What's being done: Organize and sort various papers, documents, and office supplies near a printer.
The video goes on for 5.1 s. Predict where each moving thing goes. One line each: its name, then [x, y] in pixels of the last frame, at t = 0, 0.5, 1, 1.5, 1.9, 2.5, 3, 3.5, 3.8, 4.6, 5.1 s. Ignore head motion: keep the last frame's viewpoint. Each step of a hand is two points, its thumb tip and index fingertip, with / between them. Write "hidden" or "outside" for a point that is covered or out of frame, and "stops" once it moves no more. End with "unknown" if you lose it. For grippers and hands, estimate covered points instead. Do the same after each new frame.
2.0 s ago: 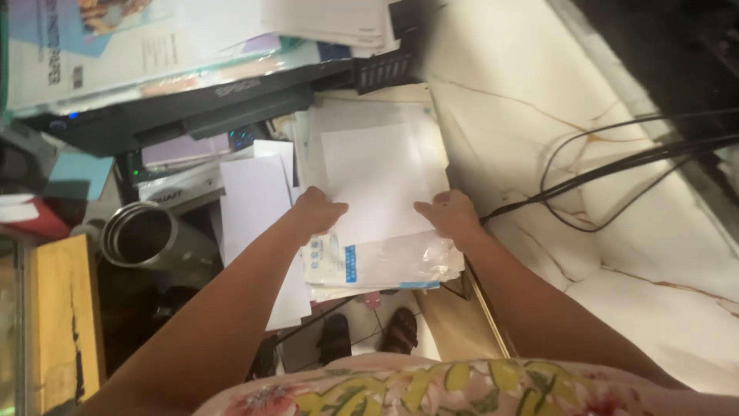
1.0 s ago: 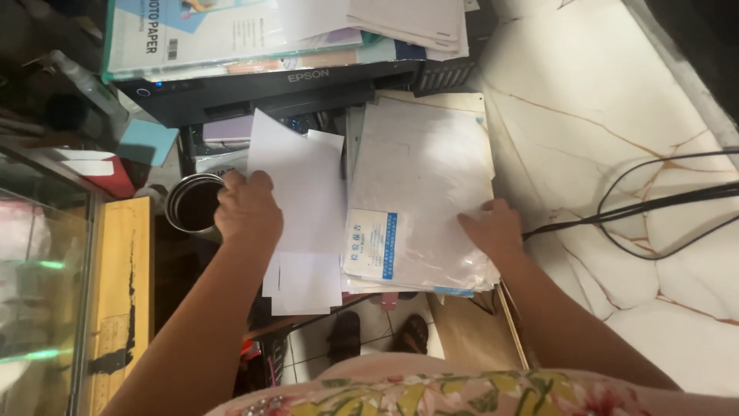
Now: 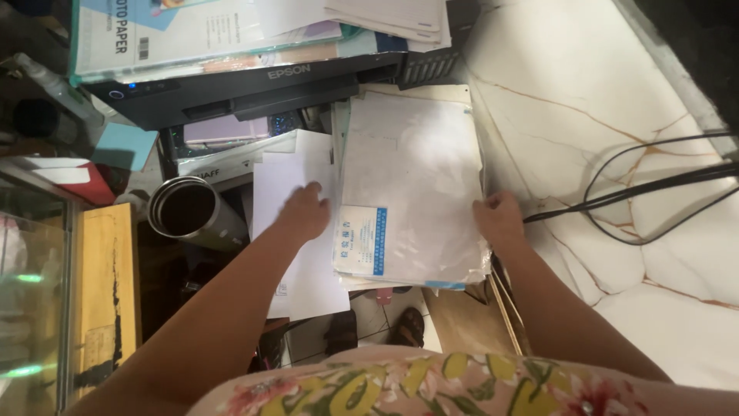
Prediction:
white paper sheet: [293, 217] [274, 230] stops
blue book cover film pack: [410, 193] [418, 185] [424, 180] [430, 189] [378, 212] [432, 263] [419, 246] [430, 249] [429, 242] hidden outside
left hand: [324, 208]/[316, 194] [366, 219]/[338, 208] [369, 220]/[358, 184] [353, 213]/[371, 168] [297, 204]/[323, 168] [323, 210]/[361, 214] [323, 228]/[293, 192] [317, 212]/[313, 195] [272, 193]/[265, 177] unknown
right hand: [476, 202]/[490, 202] [464, 210]/[484, 201] [465, 213]/[478, 203] [458, 214]/[467, 203] [458, 194]/[464, 198] [514, 196]/[488, 197] [485, 232]/[477, 229] [498, 252]/[488, 245] [504, 222]/[487, 210] [440, 26]/[418, 11] outside

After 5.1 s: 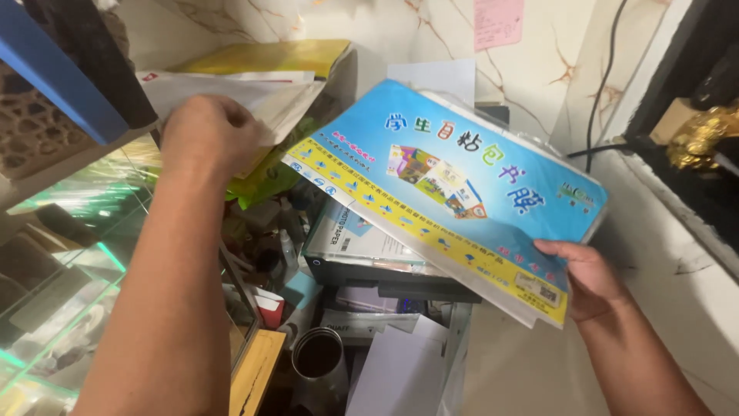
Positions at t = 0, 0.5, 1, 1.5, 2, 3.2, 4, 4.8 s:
blue book cover film pack: [445, 191] [442, 167] [443, 146] [300, 106] [253, 87] [257, 102] hidden hidden
manila folder with forms: [525, 376] [525, 376] [525, 376] [525, 376] [525, 376] [525, 376] [523, 386] [520, 391]
stack of plastic-sleeved documents: [231, 98] [240, 73] [242, 41] [230, 26] [206, 24] [189, 81] hidden hidden
left hand: [268, 135]/[249, 128] [218, 43]/[219, 55] [192, 10]/[201, 9] outside outside/[176, 1] [229, 87]/[230, 96] [476, 379]/[463, 353] [465, 369]/[453, 360]
right hand: [544, 244]/[523, 237] [541, 216]/[521, 212] [546, 198]/[525, 197] [382, 111]/[369, 98] [278, 90]/[276, 82] [280, 93]/[280, 97] [556, 395]/[580, 395] [568, 403]/[572, 407]

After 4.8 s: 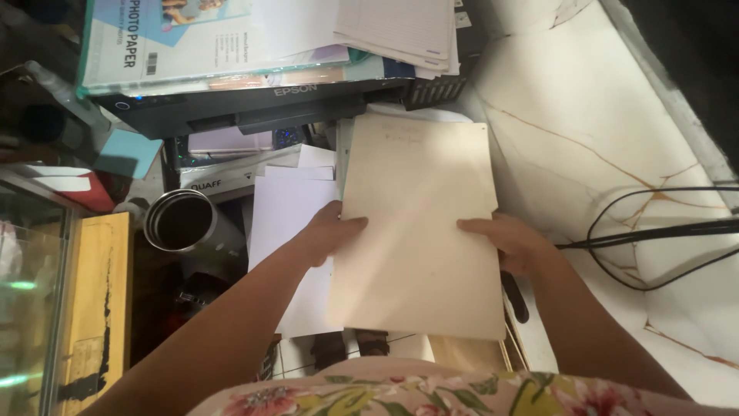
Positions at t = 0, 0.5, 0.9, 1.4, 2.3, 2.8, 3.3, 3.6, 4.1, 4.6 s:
manila folder with forms: [418, 225] [429, 242] [438, 182] [424, 155] [393, 145] [391, 137] [324, 70] [315, 10] outside outside
left hand: [365, 221]/[352, 213] [365, 260]/[370, 237] [364, 185]/[375, 187] [308, 130]/[350, 140] [272, 111]/[333, 107] [269, 114]/[329, 110] [239, 100]/[247, 95] [219, 61]/[223, 31] [380, 8]/outside [418, 55]/[411, 57]
right hand: [460, 224]/[461, 224] [482, 269]/[467, 263] [525, 184]/[471, 198] [540, 109]/[471, 121] [497, 12]/[429, 47] outside/[417, 19] [420, 106]/[395, 47] [453, 54]/outside outside outside

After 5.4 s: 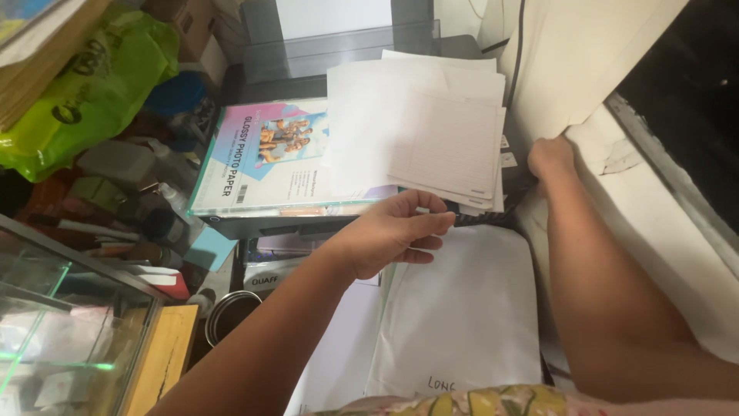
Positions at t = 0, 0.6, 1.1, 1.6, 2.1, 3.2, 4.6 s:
white package marked LONG: [460, 318] [457, 324] [465, 323] [472, 332] [496, 330] [491, 345] outside
left hand: [448, 218]/[444, 216] [421, 324]/[395, 294] [406, 325]/[391, 302] [416, 316]/[413, 302] [425, 300]/[431, 289] [462, 379]/[440, 347] outside/[414, 404]
right hand: [539, 145]/[543, 148] [510, 317]/[533, 312] [507, 340]/[542, 328] [547, 324]/[544, 319] [643, 355]/[582, 327] outside/[573, 399] outside

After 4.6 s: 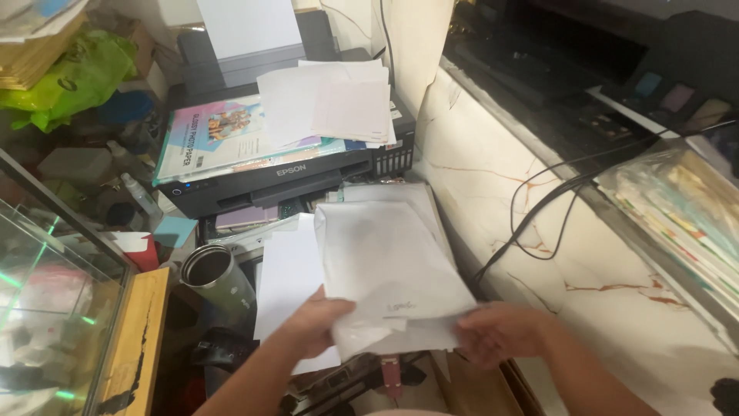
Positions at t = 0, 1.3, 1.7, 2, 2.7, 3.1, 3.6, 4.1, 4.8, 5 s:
white package marked LONG: [390, 275] [308, 283] [207, 160] [170, 28] outside outside [189, 10] outside outside outside
left hand: [353, 303]/[345, 286] [220, 366]/[232, 297] [171, 251]/[164, 188] [122, 130]/[123, 80] [135, 27]/outside [186, 64]/[165, 31] [200, 71]/[167, 43] [168, 45]/[139, 30] [134, 84]/[130, 81] [131, 103]/[132, 101]
right hand: [461, 321]/[462, 333] [463, 294]/[426, 266] [419, 212]/[362, 171] [334, 138]/outside [303, 10]/outside [342, 2]/[306, 8] [261, 52]/[250, 49] [223, 45]/[212, 39] [133, 6]/[122, 7] outside

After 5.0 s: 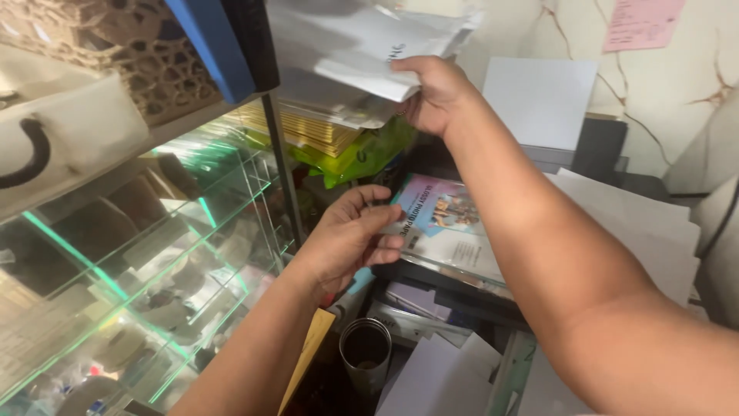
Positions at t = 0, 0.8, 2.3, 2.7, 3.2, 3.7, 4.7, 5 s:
white package marked LONG: [352, 49] [354, 80] hidden hidden hidden hidden hidden hidden
Yasen A4 paper pack: [554, 393] [554, 393] outside outside outside [516, 400] [421, 309] [422, 305]
bunch of loose white and lined papers: [624, 237] [624, 237] [624, 237] [624, 237] [624, 237] [624, 237] [597, 218] [613, 220]
left hand: [393, 208]/[390, 193] [431, 240]/[433, 238] [564, 413]/[553, 409] [559, 407]/[549, 382] [525, 404]/[537, 386] [494, 397]/[499, 391] [391, 314]/[399, 300] [400, 303]/[405, 288]
right hand: [397, 62]/[388, 66] [440, 121]/[443, 132] outside outside outside outside/[603, 398] [532, 248]/[539, 234] [547, 240]/[556, 234]

